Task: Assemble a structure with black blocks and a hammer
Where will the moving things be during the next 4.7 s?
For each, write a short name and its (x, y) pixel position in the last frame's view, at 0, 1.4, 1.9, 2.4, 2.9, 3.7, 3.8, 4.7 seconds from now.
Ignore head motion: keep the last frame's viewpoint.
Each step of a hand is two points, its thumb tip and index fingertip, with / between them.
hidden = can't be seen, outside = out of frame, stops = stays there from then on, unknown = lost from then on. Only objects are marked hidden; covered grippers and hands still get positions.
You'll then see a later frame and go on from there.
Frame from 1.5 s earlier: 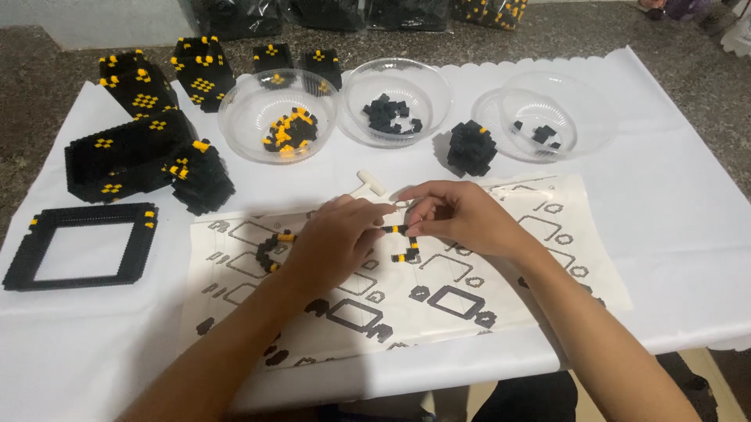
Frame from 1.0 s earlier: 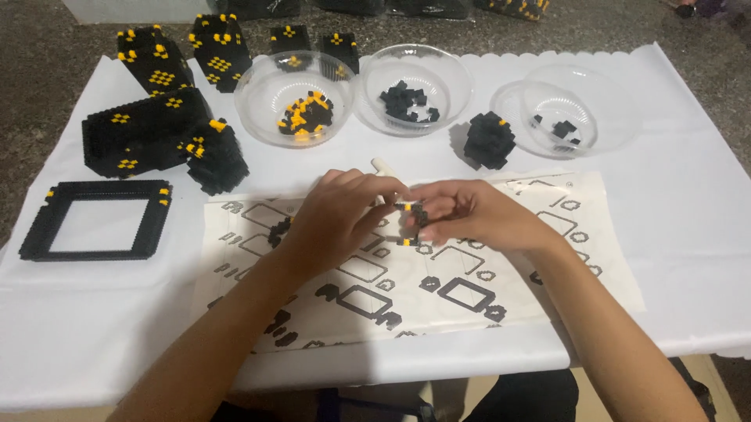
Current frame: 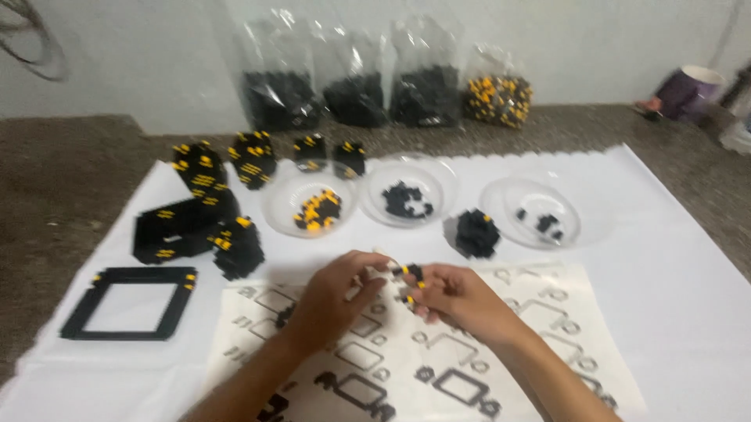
C-shaped black and yellow block assembly: (414, 285) (412, 315) (412, 315) (412, 315) (412, 315) (433, 270) (434, 263) (454, 244)
small black block: hidden (433, 249) (440, 261) (408, 236) (381, 223) (382, 236) (386, 242) (405, 260)
left hand: (382, 283)/(388, 264) (426, 253)/(427, 246) (433, 262)/(437, 251) (405, 242)/(411, 234) (376, 226)/(383, 219) (381, 243)/(378, 230) (386, 247)/(388, 236) (406, 266)/(403, 257)
right hand: (413, 292)/(402, 283) (433, 279)/(435, 248) (438, 280)/(437, 261) (456, 262)/(452, 250) (433, 248)/(429, 241) (441, 270)/(436, 260) (442, 266)/(441, 250) (459, 250)/(454, 237)

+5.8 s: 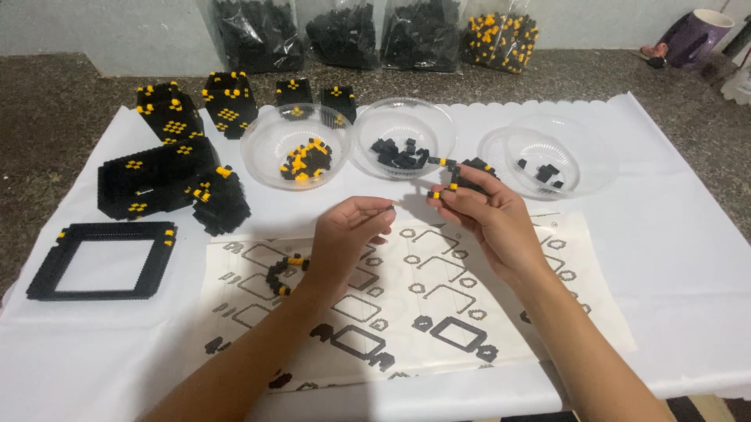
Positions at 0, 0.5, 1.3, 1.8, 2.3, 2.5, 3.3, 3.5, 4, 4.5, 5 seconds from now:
C-shaped black and yellow block assembly: (448, 176) (444, 183) (430, 197) (422, 200) stops
small black block: (390, 207) (395, 209) (398, 210) (398, 213) (400, 215) stops
right hand: (449, 198)/(454, 171) (441, 205)/(446, 175) (427, 214)/(420, 205) (421, 217)/(414, 207) stops

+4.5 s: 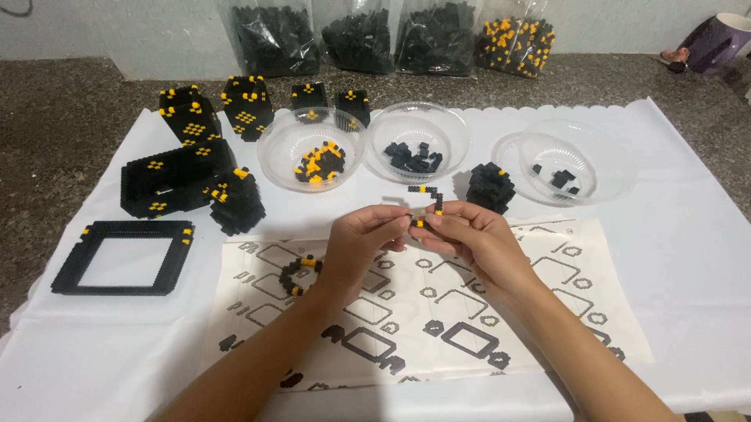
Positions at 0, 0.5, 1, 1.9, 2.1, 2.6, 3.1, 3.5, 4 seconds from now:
C-shaped black and yellow block assembly: (434, 204) (434, 203) (428, 228) (413, 242) (411, 249) (399, 254) (403, 258) (407, 257) (407, 253)
small white hammer: hidden hidden hidden (387, 235) (381, 250) (374, 275) (376, 270) (378, 259) (372, 281)
left hand: (406, 221)/(408, 213) (408, 222)/(408, 212) (394, 216)/(394, 206) (371, 253)/(378, 236) (367, 278)/(376, 256) (352, 328)/(364, 306) (353, 319)/(356, 303) (351, 312)/(360, 299) (358, 322)/(349, 337)
right hand: (430, 219)/(423, 213) (430, 217)/(422, 213) (434, 238)/(432, 231) (424, 259)/(414, 243) (415, 261)/(408, 249) (406, 266)/(403, 255) (404, 268)/(402, 255) (402, 273)/(399, 252) (413, 274)/(398, 242)

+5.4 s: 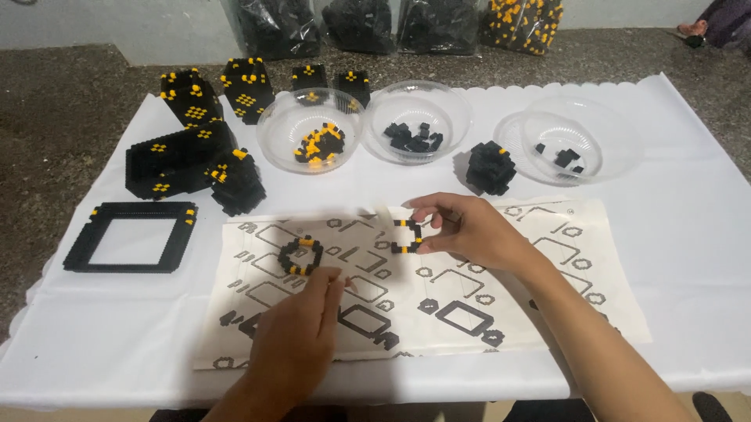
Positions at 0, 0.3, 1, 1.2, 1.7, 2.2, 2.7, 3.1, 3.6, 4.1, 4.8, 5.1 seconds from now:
C-shaped black and yellow block assembly: (412, 236) (409, 236) (411, 238) (412, 239) (418, 238) (426, 229) (425, 227) (417, 212) (418, 210) (418, 211) (426, 211) (432, 207)
small white hammer: (358, 250) (364, 252) (378, 256) (381, 253) (358, 214) (399, 207) stops
left hand: (338, 285)/(344, 286) (347, 291)/(343, 299) (345, 291)/(349, 282) (347, 291)/(349, 283) (319, 240)/(323, 241) (396, 187)/(403, 178) (411, 213)/(415, 204) (401, 200)/(405, 192) (403, 201)/(406, 192) (400, 202)/(404, 199) (403, 209)/(411, 198) (403, 191)/(408, 182)
right hand: (421, 253)/(408, 211) (418, 253)/(407, 211) (422, 254)/(408, 211) (422, 253)/(408, 211) (421, 247)/(408, 203) (433, 226)/(431, 187) (434, 226)/(432, 187) (433, 220)/(428, 194) (423, 218)/(416, 196) (418, 234)/(411, 210) (417, 231)/(412, 219) (420, 224)/(415, 202)

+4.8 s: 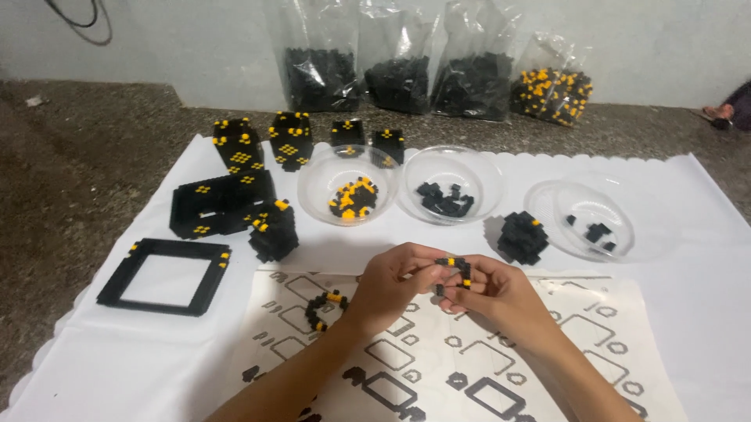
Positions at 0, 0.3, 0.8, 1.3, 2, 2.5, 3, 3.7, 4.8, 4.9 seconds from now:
C-shaped black and yellow block assembly: (459, 274) (463, 268) (461, 267) (460, 265) (458, 265) (461, 263) (463, 260) (467, 249) (462, 250) (458, 251)
left hand: (438, 271)/(445, 259) (438, 253)/(443, 243) (438, 212)/(448, 201) (429, 190)/(446, 179) (440, 170)/(448, 165) (426, 180)/(448, 178) (443, 176)/(453, 172) (422, 246)/(446, 222) (433, 252)/(431, 253) (431, 253)/(432, 261)
right hand: (449, 293)/(443, 279) (451, 285)/(446, 262) (452, 290)/(444, 264) (453, 289)/(443, 267) (449, 289)/(442, 267) (450, 282)/(441, 264) (456, 285)/(446, 263) (455, 270)/(448, 260) (446, 276)/(452, 249) (446, 279)/(452, 251)

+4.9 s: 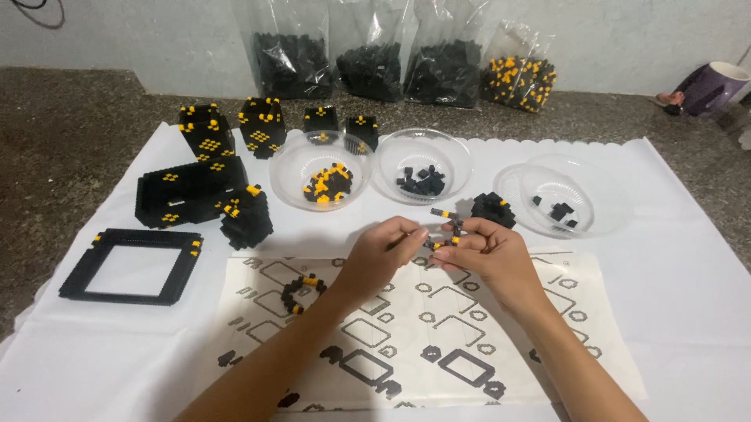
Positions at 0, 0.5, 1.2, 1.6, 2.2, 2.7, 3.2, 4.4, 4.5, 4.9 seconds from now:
C-shaped black and yellow block assembly: (448, 230) (451, 233) (426, 277) (428, 279) (425, 283) (425, 283) (427, 282) (418, 286) stops
small white hammer: hidden (397, 241) (362, 236) (400, 309) (377, 283) (381, 299) (387, 306) (417, 295) (416, 295) (417, 275)
left hand: (422, 233)/(423, 241) (382, 223)/(384, 226) (338, 276)/(343, 253) (385, 357)/(403, 335) (359, 342)/(365, 343) (356, 345)/(355, 351) (366, 354)/(356, 356) (377, 349)/(374, 344) (378, 342)/(371, 340) (382, 323)/(377, 318)
right hand: (437, 257)/(442, 230) (441, 262)/(446, 211) (438, 294)/(432, 263) (430, 298)/(420, 264) (429, 303)/(419, 265) (428, 302)/(418, 266) (427, 302)/(416, 264) (431, 307)/(413, 263) stops

